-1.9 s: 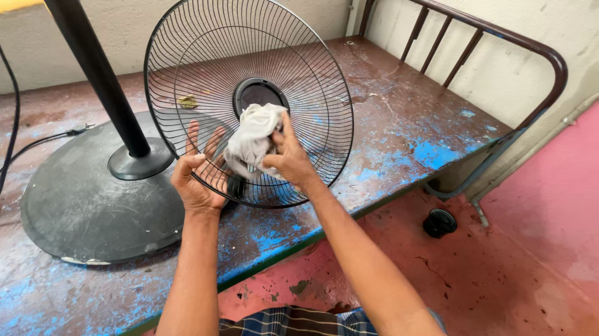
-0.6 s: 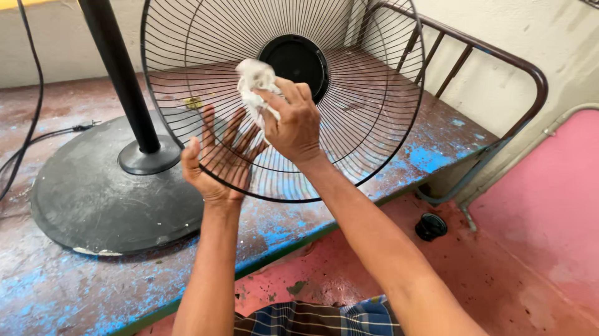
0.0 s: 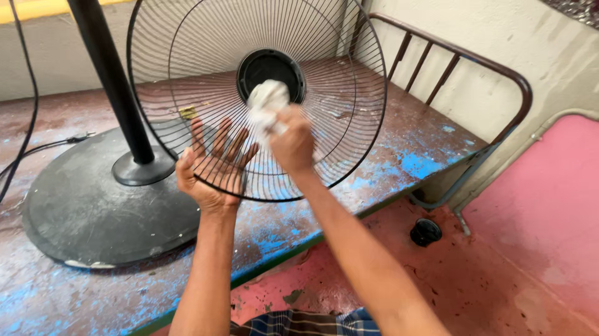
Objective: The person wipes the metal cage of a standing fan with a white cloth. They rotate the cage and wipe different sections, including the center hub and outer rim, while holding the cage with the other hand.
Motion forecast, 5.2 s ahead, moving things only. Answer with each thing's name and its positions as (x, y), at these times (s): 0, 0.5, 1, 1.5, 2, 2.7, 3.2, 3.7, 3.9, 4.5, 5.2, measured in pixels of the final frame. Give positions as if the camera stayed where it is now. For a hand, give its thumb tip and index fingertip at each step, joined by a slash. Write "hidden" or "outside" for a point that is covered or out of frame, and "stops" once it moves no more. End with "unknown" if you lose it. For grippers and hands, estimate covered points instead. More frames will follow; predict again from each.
black wire fan cage: (270, 82) (283, 87) (277, 87) (283, 68) (274, 76) (282, 77) (288, 82) (279, 89) (281, 83) (295, 91) (288, 91)
white cloth: (267, 107) (246, 134) (262, 100) (260, 104) (223, 150) (265, 92) (220, 155) (220, 159) (245, 121) (214, 128) (219, 161)
left hand: (191, 154)/(202, 123) (190, 148)/(208, 118) (190, 147)/(203, 119) (180, 144)/(200, 108) (180, 144)/(200, 119) (192, 144)/(207, 112) (190, 138)/(210, 116) (190, 146)/(204, 121) (186, 148)/(205, 119) (196, 141)/(213, 121) (183, 135)/(216, 114)
right hand: (263, 125)/(261, 115) (246, 160)/(248, 140) (258, 109)/(272, 101) (276, 110)/(262, 100) (234, 172)/(222, 159) (269, 114)/(271, 97) (224, 177)/(213, 155) (231, 175)/(225, 151) (249, 151)/(241, 123) (206, 138)/(218, 110) (233, 172)/(216, 156)

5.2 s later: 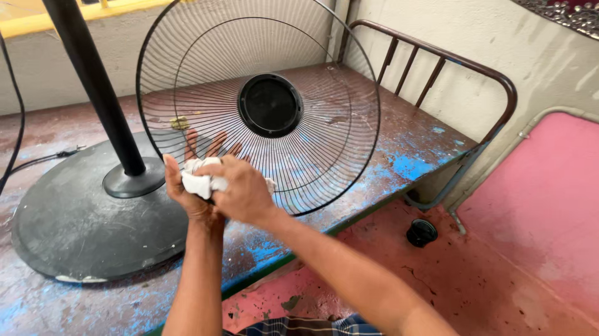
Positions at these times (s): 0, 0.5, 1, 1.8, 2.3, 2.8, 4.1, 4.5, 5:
black wire fan cage: (270, 105) (267, 99) (275, 101) (278, 105) (270, 106) (277, 116) (273, 105) (272, 109) (263, 107)
white cloth: (203, 177) (206, 171) (228, 152) (262, 131) (219, 181) (204, 172) (215, 170) (205, 180) (212, 177)
left hand: (166, 153)/(199, 131) (161, 162)/(201, 142) (170, 159)/(198, 135) (179, 158)/(197, 127) (190, 157)/(192, 122) (184, 159)/(207, 135) (162, 163)/(190, 132) (173, 164)/(195, 137) (174, 157)/(193, 139)
right hand: (218, 188)/(200, 173) (217, 184)/(203, 168) (231, 162)/(225, 139) (260, 140)/(269, 126) (231, 207)/(208, 177) (207, 200)/(194, 168) (239, 149)/(239, 135) (205, 185)/(201, 169) (214, 185)/(207, 170)

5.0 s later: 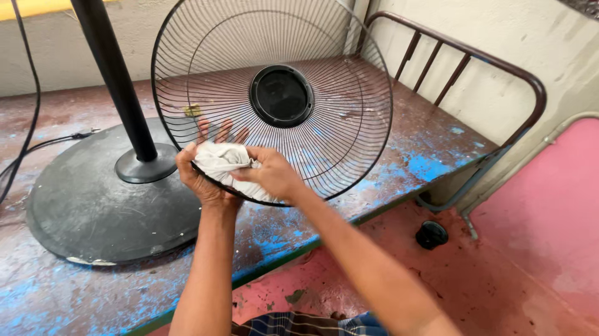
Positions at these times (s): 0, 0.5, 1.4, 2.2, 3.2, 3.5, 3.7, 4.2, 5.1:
black wire fan cage: (281, 96) (283, 97) (269, 93) (281, 87) (273, 86) (275, 74) (275, 81) (258, 70) (277, 86)
white cloth: (227, 166) (224, 166) (235, 166) (243, 167) (205, 180) (248, 130) (210, 181) (257, 165) (230, 160)
left hand: (190, 144)/(209, 127) (185, 147)/(200, 130) (177, 143)/(189, 115) (215, 153)/(226, 119) (177, 153)/(198, 147) (183, 152)/(212, 113) (171, 152)/(208, 118) (167, 153)/(195, 118) (196, 155)/(214, 121)
right hand: (229, 175)/(222, 160) (228, 177)/(223, 162) (255, 206)/(246, 170) (258, 184)/(252, 164) (229, 184)/(212, 166) (265, 133)/(258, 114) (232, 187)/(218, 171) (271, 173)/(260, 151) (257, 179)/(240, 167)

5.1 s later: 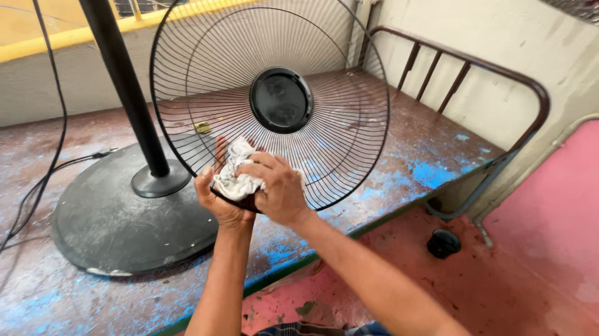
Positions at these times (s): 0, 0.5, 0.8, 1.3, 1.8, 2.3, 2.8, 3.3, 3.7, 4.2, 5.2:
black wire fan cage: (281, 101) (301, 105) (305, 106) (317, 120) (309, 111) (290, 109) (336, 127) (354, 133) (342, 127) (319, 114) (311, 123)
white cloth: (238, 172) (265, 116) (300, 99) (332, 110) (282, 97) (284, 149) (328, 104) (270, 134) (393, 85) (349, 106) (302, 119)
left hand: (206, 167)/(223, 136) (219, 171)/(237, 134) (239, 179)/(245, 136) (244, 178)/(250, 136) (226, 175)/(240, 139) (215, 176)/(221, 136) (255, 177)/(268, 140) (266, 183)/(281, 143) (250, 182)/(265, 143) (231, 183)/(248, 142) (234, 180)/(246, 146)
right hand: (264, 190)/(247, 178) (282, 127)/(265, 117) (311, 103)/(305, 86) (342, 107)/(347, 91) (296, 90)/(296, 72) (299, 153)/(299, 136) (343, 98)/(352, 82) (278, 128)/(273, 118) (404, 81)/(410, 64) (357, 111)/(369, 97) (295, 134)/(315, 115)

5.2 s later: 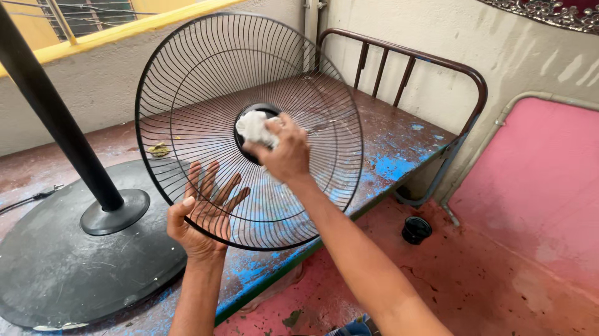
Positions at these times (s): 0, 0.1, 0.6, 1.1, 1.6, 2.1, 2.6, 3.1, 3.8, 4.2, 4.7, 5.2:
black wire fan cage: (262, 133) (260, 138) (247, 110) (252, 118) (237, 130) (252, 134) (237, 125) (242, 132) (237, 171) (244, 175) (254, 184) (272, 179)
white cloth: (256, 130) (250, 145) (235, 131) (244, 104) (232, 194) (201, 222) (187, 198) (244, 179) (239, 187) (240, 200) (267, 211) (255, 200)
left hand: (188, 201)/(199, 164) (191, 200)/(198, 163) (169, 203)/(173, 150) (167, 206)/(184, 156) (166, 198)/(173, 165) (177, 202)/(190, 176) (165, 197)/(174, 162) (178, 198)/(185, 172) (215, 203)/(213, 193) (222, 210)/(212, 204) (216, 219)/(236, 220) (176, 213)/(181, 216)
right hand: (252, 145)/(268, 124) (250, 161)/(258, 140) (249, 127)/(242, 111) (227, 114)/(234, 118) (242, 197)/(233, 180) (209, 239)/(196, 226) (210, 205)/(203, 189) (250, 157)/(249, 143) (239, 185)/(238, 166) (241, 198)/(237, 182) (266, 208)/(260, 195) (249, 190)/(248, 174)

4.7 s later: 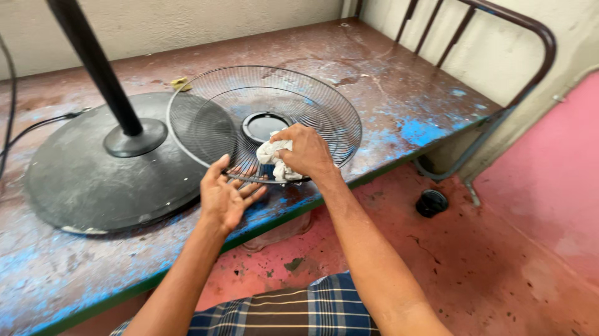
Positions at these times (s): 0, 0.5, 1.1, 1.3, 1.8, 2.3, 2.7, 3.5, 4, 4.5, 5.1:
black wire fan cage: (267, 128) (288, 128) (272, 119) (271, 120) (263, 120) (261, 117) (266, 119) (256, 97) (278, 83) (285, 83) (291, 81)
white cloth: (277, 158) (266, 145) (238, 147) (238, 148) (234, 155) (246, 140) (254, 129) (151, 88) (153, 25) (195, 2) (193, 16)
left hand: (225, 157)/(246, 162) (191, 149)/(196, 154) (190, 150)/(185, 132) (189, 145)/(185, 127) (181, 129)/(188, 124) (180, 135)/(190, 116) (195, 141)/(183, 108) (180, 138)/(158, 83) (175, 140)/(142, 61) (177, 141)/(132, 62) (190, 146)/(142, 69)
right hand: (277, 155)/(272, 140) (261, 133)/(262, 117) (254, 153)/(239, 127) (251, 151)/(243, 128) (248, 166)/(232, 151) (249, 144)/(253, 113) (264, 118)/(263, 102) (165, 86)/(159, 72) outside outside outside

